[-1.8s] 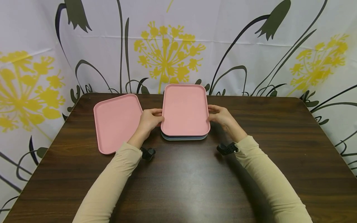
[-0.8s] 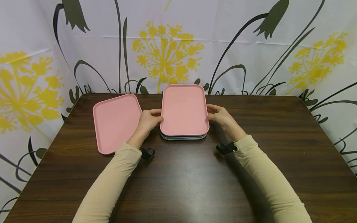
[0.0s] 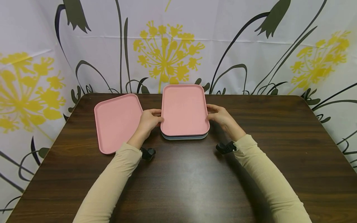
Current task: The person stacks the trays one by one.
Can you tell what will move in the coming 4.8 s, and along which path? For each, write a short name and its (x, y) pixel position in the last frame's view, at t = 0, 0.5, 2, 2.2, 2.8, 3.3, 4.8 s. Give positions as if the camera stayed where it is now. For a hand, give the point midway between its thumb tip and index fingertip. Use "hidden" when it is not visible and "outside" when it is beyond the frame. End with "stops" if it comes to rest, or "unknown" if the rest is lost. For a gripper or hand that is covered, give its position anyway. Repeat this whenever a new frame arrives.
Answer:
left hand: (157, 115) (157, 114) (129, 106) (115, 107) (92, 114) (90, 119) (94, 124)

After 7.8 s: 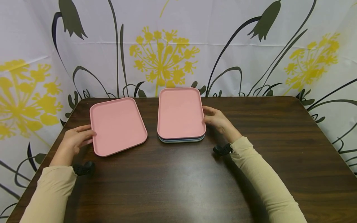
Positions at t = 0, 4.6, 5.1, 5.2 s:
right hand: (194, 114) (197, 100) (186, 100) (183, 100)

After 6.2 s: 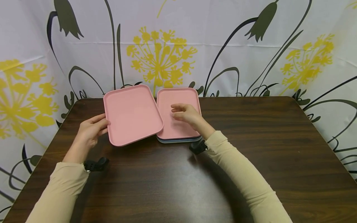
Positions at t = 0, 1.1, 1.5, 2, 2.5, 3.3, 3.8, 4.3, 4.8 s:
pink tray: (133, 114) (146, 115) (147, 115) (153, 111) (159, 108) (170, 108) (175, 108) (179, 110) (179, 111)
left hand: (105, 118) (117, 117) (118, 116) (123, 115) (130, 113) (141, 113) (146, 113) (149, 114) (151, 115)
right hand: (166, 111) (163, 114) (165, 114) (170, 110) (177, 109) (186, 109) (190, 110) (193, 112) (194, 113)

